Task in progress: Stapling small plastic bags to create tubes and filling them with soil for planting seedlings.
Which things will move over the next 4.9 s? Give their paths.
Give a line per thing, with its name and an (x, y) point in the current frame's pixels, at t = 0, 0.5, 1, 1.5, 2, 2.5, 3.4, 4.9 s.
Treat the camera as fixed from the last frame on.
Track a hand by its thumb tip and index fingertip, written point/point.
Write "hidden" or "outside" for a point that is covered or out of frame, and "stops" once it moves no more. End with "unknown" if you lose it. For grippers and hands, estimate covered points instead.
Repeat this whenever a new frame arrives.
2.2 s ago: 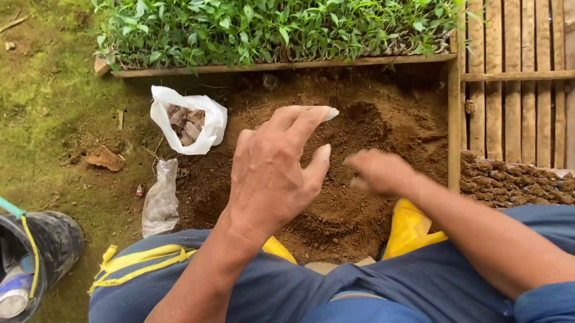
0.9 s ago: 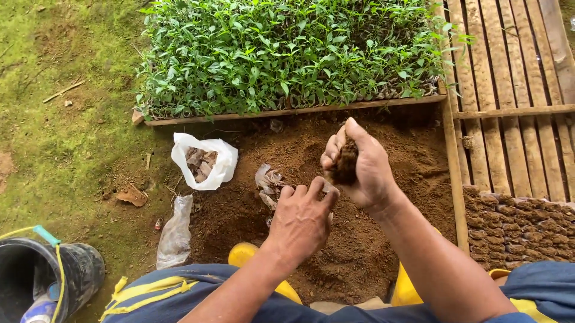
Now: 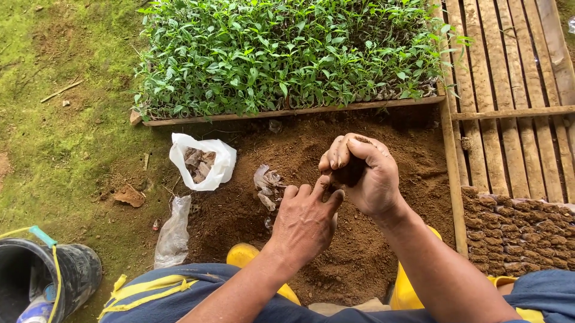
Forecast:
small clear plastic seedling bag: (331, 187) (313, 167) (323, 159) (313, 175) (313, 177) (312, 170) (327, 190) (314, 171)
left hand: (329, 213)/(337, 199) (314, 193)/(322, 173) (303, 184)/(303, 155) (332, 191)/(326, 160) (321, 193)/(326, 166) (321, 188)/(322, 163) (333, 208)/(337, 182) (332, 194)/(330, 165)
right hand: (351, 139)/(345, 162) (331, 181)/(315, 152) (323, 170)/(314, 160) (317, 189)/(303, 169) (354, 170)/(314, 171) (331, 220)/(337, 203) (379, 122)/(379, 154) (351, 147)/(304, 169)

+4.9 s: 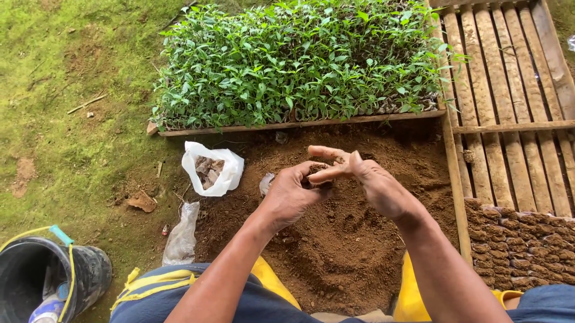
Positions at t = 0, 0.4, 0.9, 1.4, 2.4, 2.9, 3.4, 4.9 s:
small clear plastic seedling bag: (315, 176) (318, 178) (309, 184) (310, 184) (488, 195) (483, 201) (482, 203) hidden
left hand: (331, 198)/(331, 171) (326, 203)/(323, 153) (316, 205)/(318, 156) (314, 212)/(317, 163) (303, 229)/(291, 201) (308, 230)/(294, 204) (312, 230)/(298, 204) (237, 225)/(232, 194)
right hand: (347, 151)/(305, 172) (339, 177)/(319, 148) (326, 193)/(320, 187) (326, 196)/(322, 190) (487, 194)/(490, 196) (486, 204)/(479, 199) (485, 201)/(478, 200) (363, 256)/(347, 232)

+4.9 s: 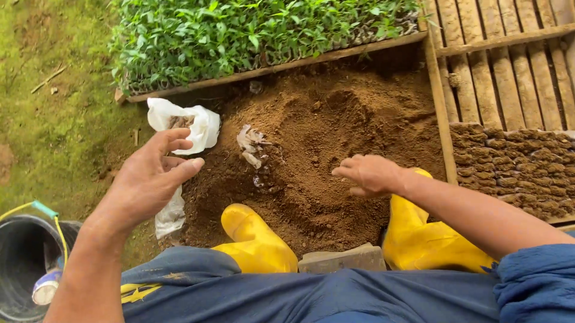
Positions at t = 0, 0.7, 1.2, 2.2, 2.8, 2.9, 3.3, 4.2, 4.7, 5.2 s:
small clear plastic seedling bag: hidden hidden hidden (239, 136) (231, 129) (227, 124) (215, 122) (220, 123) stops
left hand: (199, 162)/(193, 135) (178, 172)/(173, 147) (194, 158)/(190, 133) (200, 153)/(193, 128) (208, 148)/(208, 139) (215, 147)/(216, 142) (216, 130)/(218, 129) (213, 134)/(216, 134) (215, 133)/(216, 125) (218, 137)/(216, 119)
right hand: (350, 193)/(332, 172) (347, 218)/(323, 229) (332, 148)/(318, 152) (247, 161)/(246, 151) (237, 127)/(238, 134) (233, 120)/(231, 125) (219, 117)/(218, 125) (224, 115)/(224, 118) stops

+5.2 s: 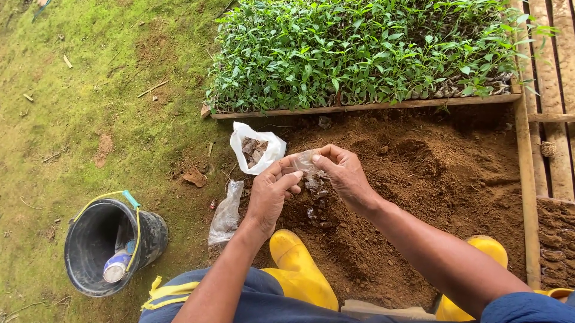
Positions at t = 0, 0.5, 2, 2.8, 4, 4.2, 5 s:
small clear plastic seedling bag: (305, 163) (307, 162) (307, 158) (334, 173) (337, 176) (336, 172) (337, 170)
left hand: (300, 175)/(298, 156) (302, 175)/(299, 155) (307, 181)/(305, 156) (329, 196)/(338, 178) (337, 199)/(344, 183) (335, 195)/(343, 176) (333, 195)/(342, 175)
right hand: (310, 159)/(309, 161) (310, 160)/(309, 161) (383, 193)/(386, 176) (350, 122)/(350, 147) (338, 138)/(320, 147) (351, 129)/(331, 118) (352, 223)/(354, 209)

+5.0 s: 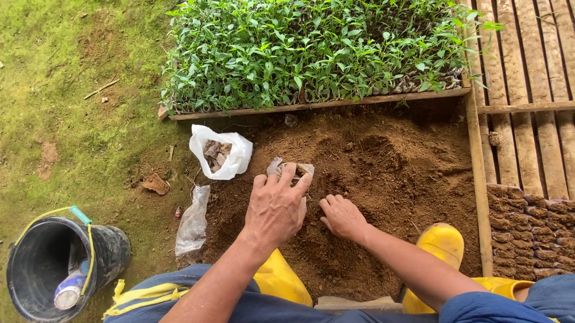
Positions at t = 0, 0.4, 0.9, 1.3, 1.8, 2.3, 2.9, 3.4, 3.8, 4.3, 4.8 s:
small clear plastic seedling bag: (304, 170) (305, 170) (307, 171) (307, 176) (307, 177) (294, 160) (293, 160) (294, 145) (302, 142) (308, 141) (304, 147)
left hand: (300, 197)/(309, 175) (299, 196)/(309, 177) (302, 198)/(311, 177) (305, 198)/(312, 184) (306, 200)/(311, 184) (295, 184)/(302, 162) (290, 176)/(301, 152) (287, 180)/(292, 150) (310, 163)/(311, 142) (323, 161)/(317, 147) (326, 157)/(321, 139)
right hand: (324, 219)/(325, 204) (325, 173)/(325, 184) (319, 121)/(327, 151) (315, 124)/(319, 156) (309, 129)/(300, 158) (306, 150)/(288, 140) (295, 167)/(287, 155) (287, 156)/(293, 147) (289, 157)/(294, 142) (304, 151)/(301, 132) (315, 140)/(299, 134)

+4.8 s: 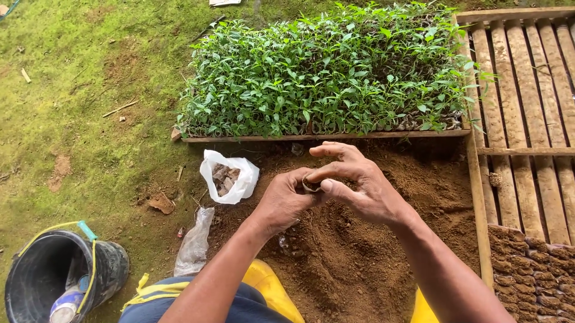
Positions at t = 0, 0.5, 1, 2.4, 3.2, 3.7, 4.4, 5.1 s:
small clear plastic seedling bag: (311, 186) (307, 187) (307, 187) (308, 188) (309, 189) (313, 184) (309, 189) (327, 208)
left hand: (331, 196)/(327, 178) (327, 196)/(322, 178) (329, 197)/(325, 180) (325, 199)/(323, 184) (328, 198)/(327, 183) (325, 198)/(324, 177) (320, 203)/(318, 182) (332, 229)/(336, 206)
right hand: (322, 182)/(307, 175) (317, 183)/(303, 177) (317, 181)/(303, 177) (315, 180)/(305, 183) (316, 178)/(306, 177) (330, 188)/(330, 174) (333, 258)/(336, 254) (351, 143)/(358, 179)

